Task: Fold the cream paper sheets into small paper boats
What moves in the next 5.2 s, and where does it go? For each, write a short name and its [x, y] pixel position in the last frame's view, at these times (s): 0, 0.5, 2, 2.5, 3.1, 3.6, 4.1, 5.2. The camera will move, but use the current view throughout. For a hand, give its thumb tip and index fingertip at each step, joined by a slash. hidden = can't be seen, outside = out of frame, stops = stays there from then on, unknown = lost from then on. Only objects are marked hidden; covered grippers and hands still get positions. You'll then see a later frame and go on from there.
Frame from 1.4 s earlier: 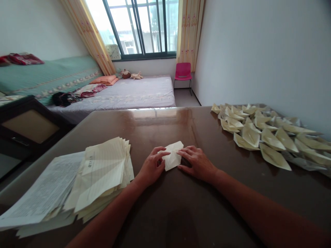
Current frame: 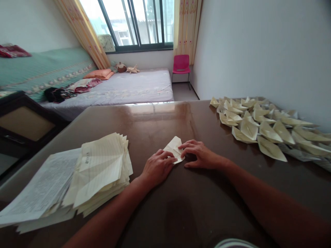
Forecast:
left hand: [174, 164]/[178, 161] [172, 154]/[170, 154] [177, 165]/[181, 153] [178, 166]/[182, 156] [180, 168]/[185, 157] [180, 168]/[185, 157] [178, 167]/[184, 157] [171, 159]/[173, 154]
right hand: [186, 165]/[182, 158] [182, 156]/[184, 158] [180, 153]/[181, 153] [191, 145]/[185, 146] [186, 152]/[177, 145] [185, 154]/[179, 149] [182, 152]/[176, 145] [181, 150]/[179, 137]

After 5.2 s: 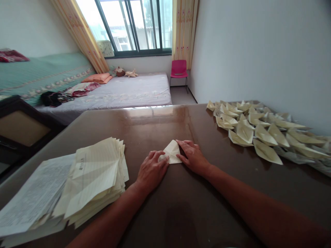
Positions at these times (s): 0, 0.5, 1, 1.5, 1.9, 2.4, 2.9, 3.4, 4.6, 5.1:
folded cream paper: [172, 153] [171, 152] [169, 154] [166, 172] [165, 170] [169, 167] [170, 163] [170, 162] [169, 161] [169, 159]
left hand: [168, 164]/[170, 159] [167, 162]/[169, 155] [167, 158]/[169, 148] [167, 158]/[171, 151] [165, 161]/[167, 153] [163, 161]/[164, 152] [168, 168]/[168, 158] [160, 169]/[166, 163] [160, 170]/[161, 169] [165, 168]/[168, 162]
right hand: [178, 154]/[176, 141] [175, 162]/[171, 151] [177, 162]/[170, 156] [174, 178]/[167, 169] [176, 166]/[173, 163] [174, 171]/[168, 159] [175, 175]/[170, 158] [175, 176]/[171, 159] [176, 168]/[173, 162] [171, 172]/[170, 160]

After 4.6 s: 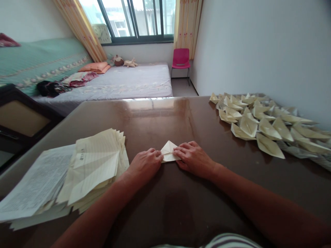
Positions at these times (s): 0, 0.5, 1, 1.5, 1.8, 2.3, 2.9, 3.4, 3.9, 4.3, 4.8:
left hand: [160, 161]/[162, 161] [165, 160]/[168, 155] [161, 151]/[162, 152] [161, 149]/[160, 149] [166, 158]/[171, 150] [171, 162]/[174, 153] [170, 161]/[173, 154] [163, 161]/[161, 156] [160, 160]/[164, 152] [162, 160]/[165, 153] [163, 158]/[169, 151]
right hand: [176, 160]/[173, 155] [171, 164]/[171, 152] [179, 151]/[178, 153] [180, 148]/[178, 149] [179, 149]/[179, 149] [180, 149]/[179, 148] [180, 161]/[176, 155] [186, 162]/[182, 159] [177, 165]/[170, 156] [184, 162]/[181, 160] [179, 155]/[177, 148]

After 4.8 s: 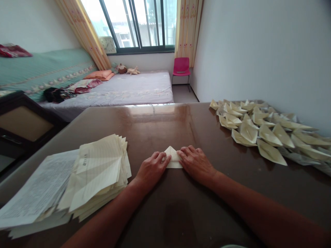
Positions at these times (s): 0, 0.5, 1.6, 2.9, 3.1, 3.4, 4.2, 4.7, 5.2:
left hand: [165, 164]/[170, 156] [168, 163]/[173, 156] [168, 161]/[171, 155] [169, 162]/[174, 152] [167, 160]/[172, 151] [167, 159]/[172, 151] [170, 160]/[170, 158] [169, 156]/[167, 144] [171, 164]/[175, 156]
right hand: [181, 161]/[178, 154] [179, 160]/[179, 154] [180, 157]/[177, 154] [179, 157]/[175, 157] [178, 158]/[175, 148] [176, 165]/[175, 145] [178, 159]/[176, 159] [177, 158]/[178, 156] [177, 163]/[173, 157]

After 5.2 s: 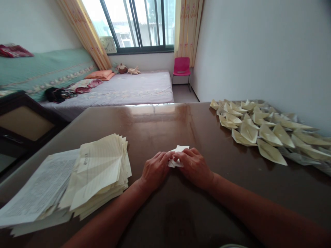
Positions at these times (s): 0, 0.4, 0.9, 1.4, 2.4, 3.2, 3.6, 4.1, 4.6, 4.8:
folded cream paper: [176, 156] [173, 160] [173, 164] [172, 162] [172, 156] [181, 161] [182, 162] [183, 164] stops
left hand: [171, 163]/[175, 155] [161, 160]/[169, 150] [163, 162]/[165, 156] [169, 173]/[170, 168] unknown
right hand: [176, 163]/[173, 157] [179, 162]/[175, 158] [174, 177]/[171, 161] [177, 165]/[170, 158] [181, 166]/[169, 167] [188, 160]/[192, 157] [193, 158]/[193, 159] [189, 164]/[191, 164] [197, 174]/[189, 172] [198, 174]/[188, 171]

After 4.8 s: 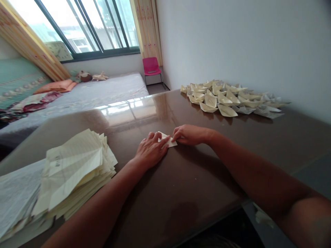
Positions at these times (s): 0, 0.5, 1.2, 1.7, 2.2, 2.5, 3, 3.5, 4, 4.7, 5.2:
folded cream paper: [166, 140] [161, 143] [160, 141] [160, 140] [160, 139] [160, 139] [161, 138] [162, 139] [161, 138] [158, 141] [157, 140]
left hand: [168, 146]/[171, 137] [145, 151]/[149, 145] [154, 152]/[153, 151] [151, 142]/[152, 144] [152, 143]/[151, 140] [154, 142]/[156, 136] [158, 150]/[166, 142] [149, 152]/[151, 152] [158, 145]/[154, 146] [157, 140]/[157, 138] [156, 139]/[156, 138]
right hand: [178, 142]/[171, 143] [174, 151]/[174, 145] [173, 143]/[175, 144] [169, 137]/[171, 139] [168, 137]/[172, 138] [168, 138]/[173, 138] [170, 142]/[168, 142] [177, 143]/[177, 145] [168, 140]/[169, 136] [165, 138]/[166, 135] [163, 139]/[163, 139]

